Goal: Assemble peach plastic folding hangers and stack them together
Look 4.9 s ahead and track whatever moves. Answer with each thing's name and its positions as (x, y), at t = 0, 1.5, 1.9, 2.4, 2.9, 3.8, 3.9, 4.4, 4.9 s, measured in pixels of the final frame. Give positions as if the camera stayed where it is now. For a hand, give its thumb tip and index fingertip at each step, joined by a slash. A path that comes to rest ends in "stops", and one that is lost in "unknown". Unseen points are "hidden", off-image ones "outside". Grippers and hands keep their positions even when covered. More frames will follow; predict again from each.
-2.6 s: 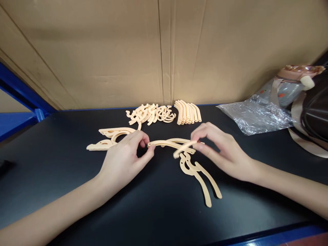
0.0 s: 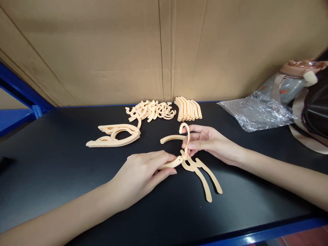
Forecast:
peach plastic hanger hook: (187, 130) (187, 131) (188, 132) (189, 133) (187, 133) (158, 128) (155, 128) (158, 129) (162, 132)
peach curved grooved hanger arm: (161, 167) (155, 160) (155, 161) (155, 162) (155, 171) (138, 174) stops
peach curved grooved hanger arm: (179, 137) (179, 137) (179, 137) (179, 137) (179, 137) (188, 130) (192, 138) (185, 148) (185, 155)
left hand: (173, 169)/(174, 166) (172, 167)/(176, 159) (174, 167)/(176, 159) (173, 167)/(176, 160) (170, 166)/(176, 155) (160, 146)/(158, 151) (160, 145)/(159, 149) (161, 146)/(164, 138) (161, 144)/(168, 144)
right hand: (187, 148)/(180, 135) (184, 148)/(185, 140) (183, 149)/(188, 142) (184, 152)/(189, 143) (182, 153)/(177, 139) (193, 132)/(193, 135) (189, 142)/(192, 138) (188, 150)/(182, 146) (185, 159)/(194, 157)

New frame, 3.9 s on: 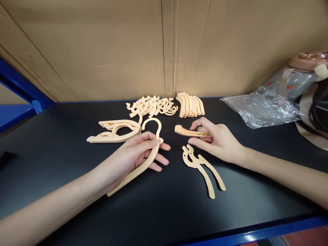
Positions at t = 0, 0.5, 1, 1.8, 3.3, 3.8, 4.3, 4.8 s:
peach plastic hanger hook: (157, 123) (160, 124) (164, 127) (169, 129) (174, 124) (175, 124) (176, 127) (188, 115)
peach curved grooved hanger arm: (139, 171) (139, 171) (139, 171) (141, 175) (149, 164) (152, 164) (154, 164) (176, 156)
peach curved grooved hanger arm: (195, 134) (188, 144) (188, 151) (188, 154) (190, 153) (190, 153) (189, 136) (196, 111)
left hand: (162, 141)/(161, 145) (163, 141)/(166, 134) (163, 139)/(170, 140) (170, 146)/(175, 144) (168, 149)/(174, 143) (168, 152)/(173, 143) (171, 151)/(176, 147) (170, 160)/(177, 152)
right hand: (192, 138)/(195, 134) (191, 146)/(184, 142) (187, 155)/(196, 153) (187, 159)/(197, 153) (187, 159)/(197, 157) (186, 158)/(196, 153) (188, 149)/(180, 140) (195, 132)/(197, 131)

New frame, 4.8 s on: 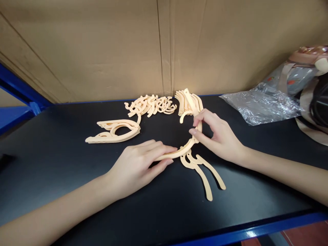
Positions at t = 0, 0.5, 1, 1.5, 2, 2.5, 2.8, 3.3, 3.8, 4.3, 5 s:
peach plastic hanger hook: (187, 113) (184, 123) (186, 135) (186, 135) (186, 136) (186, 137) (185, 138) (184, 139) (181, 140) (181, 141) (181, 144)
peach curved grooved hanger arm: (174, 155) (181, 142) (185, 144) (185, 143) (182, 146) (187, 148) (187, 150) (185, 149) (185, 151) (185, 153) (185, 154)
peach curved grooved hanger arm: (194, 109) (185, 116) (183, 130) (182, 131) (180, 133) (181, 135) (181, 136) (179, 137) (178, 138) (178, 139) (179, 140)
peach notched hanger end piece: (200, 172) (200, 172) (200, 172) (183, 178) (173, 180) (169, 159) (160, 151) (157, 152) (158, 154) (162, 156) (162, 160)
left hand: (169, 159)/(176, 151) (163, 144)/(169, 139) (171, 162)/(182, 154) (175, 179)/(178, 169) (185, 209)/(174, 173) (162, 158)/(172, 155) (168, 155)/(161, 153) (168, 154)/(153, 160) (173, 157)/(155, 162) (174, 160)/(157, 160) (171, 162)/(156, 159)
right hand: (193, 130)/(195, 130) (199, 127)/(193, 128) (200, 131)/(191, 135) (193, 134)/(188, 138) (186, 145)/(184, 144) (188, 152)/(184, 150) (190, 153)/(186, 153) (190, 155)/(183, 152) (189, 157)/(181, 154) (189, 158)/(181, 155) (189, 161)/(183, 157)

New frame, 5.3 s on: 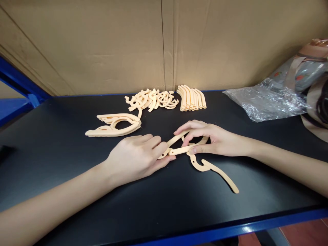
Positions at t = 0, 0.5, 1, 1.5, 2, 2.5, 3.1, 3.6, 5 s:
peach plastic hanger hook: (183, 139) (183, 139) (183, 138) (184, 126) (185, 120) (183, 121) (182, 124) (180, 134) (173, 141)
peach curved grooved hanger arm: (187, 150) (186, 149) (186, 145) (191, 154) (188, 156) (186, 156) (184, 155) (186, 153) (163, 129)
peach curved grooved hanger arm: (180, 135) (180, 136) (182, 132) (187, 119) (191, 115) (190, 115) (189, 119) (186, 128) (179, 167)
peach notched hanger end piece: (162, 156) (161, 157) (160, 153) (148, 141) (179, 145) (177, 145) (180, 150) (174, 144) (171, 131)
peach notched hanger end piece: (215, 168) (215, 168) (215, 168) (215, 168) (215, 168) (215, 168) (215, 168) (215, 168) (214, 179)
left hand: (172, 155)/(157, 154) (171, 154)/(158, 155) (170, 153)/(159, 153) (164, 159)/(163, 161) (162, 152)/(172, 157) (172, 164)/(170, 158) (167, 158)/(176, 157) (163, 147)/(173, 147) (162, 146)/(169, 136)
right hand: (190, 155)/(185, 152) (190, 155)/(184, 152) (191, 136)/(183, 129) (192, 125)/(188, 124) (194, 120)/(191, 122) (193, 123)/(189, 122) (191, 126)/(189, 124) (189, 130)/(188, 130) (192, 192)/(206, 173)

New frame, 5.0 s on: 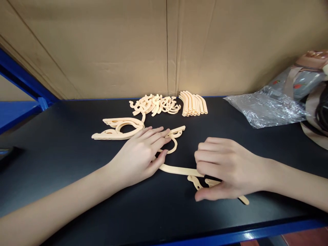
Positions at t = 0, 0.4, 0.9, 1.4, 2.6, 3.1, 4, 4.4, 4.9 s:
peach plastic hanger hook: (175, 145) (174, 145) (174, 145) hidden hidden (167, 138) stops
peach curved grooved hanger arm: (166, 133) (166, 133) (168, 132) (169, 134) (172, 128) stops
peach curved grooved hanger arm: (181, 171) (178, 163) (179, 167) (172, 151) (174, 148) (174, 148) stops
peach notched hanger end piece: (215, 183) (213, 156) (206, 141) (204, 142) (206, 143) stops
left hand: (166, 150)/(172, 140) (161, 148)/(171, 139) (177, 174)/(180, 155) (172, 156)/(166, 151) (173, 154)/(169, 157) (173, 154)/(173, 151) (173, 156)/(175, 155) stops
right hand: (194, 195)/(207, 177) (207, 165)/(211, 162) (202, 147)/(205, 147) (194, 138)/(198, 138) (195, 144)/(193, 148) (195, 149)/(193, 148) (191, 151)/(190, 142) (191, 150)/(204, 152) (191, 150)/(205, 153)

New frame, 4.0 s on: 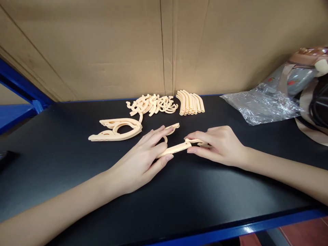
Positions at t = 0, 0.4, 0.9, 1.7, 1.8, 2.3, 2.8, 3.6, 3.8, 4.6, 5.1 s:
peach plastic hanger hook: (166, 139) (165, 138) (165, 139) (168, 144) stops
peach curved grooved hanger arm: (172, 150) (172, 149) (172, 150) (174, 156) stops
peach notched hanger end piece: (171, 132) (170, 131) (170, 132) (173, 137) (173, 137) (174, 138) (174, 138) (173, 137) stops
peach notched hanger end piece: (203, 143) (204, 143) (203, 144) (201, 154) (202, 154) (201, 158) (199, 160) (199, 159) (199, 159) (201, 159) (202, 159)
left hand: (170, 156)/(173, 154) (170, 155)/(172, 155) (170, 155)/(172, 155) (171, 162)/(174, 158) (171, 162)/(174, 158) (171, 164)/(171, 162) (171, 165)/(170, 162) (170, 163)/(169, 160) stops
right hand: (188, 150)/(188, 141) (188, 149)/(201, 150) (189, 149)/(203, 151) (190, 158)/(207, 153) (191, 159)/(207, 153) (193, 162)/(206, 155) (194, 162)/(204, 156) (192, 163)/(203, 153) (192, 164)/(204, 153) stops

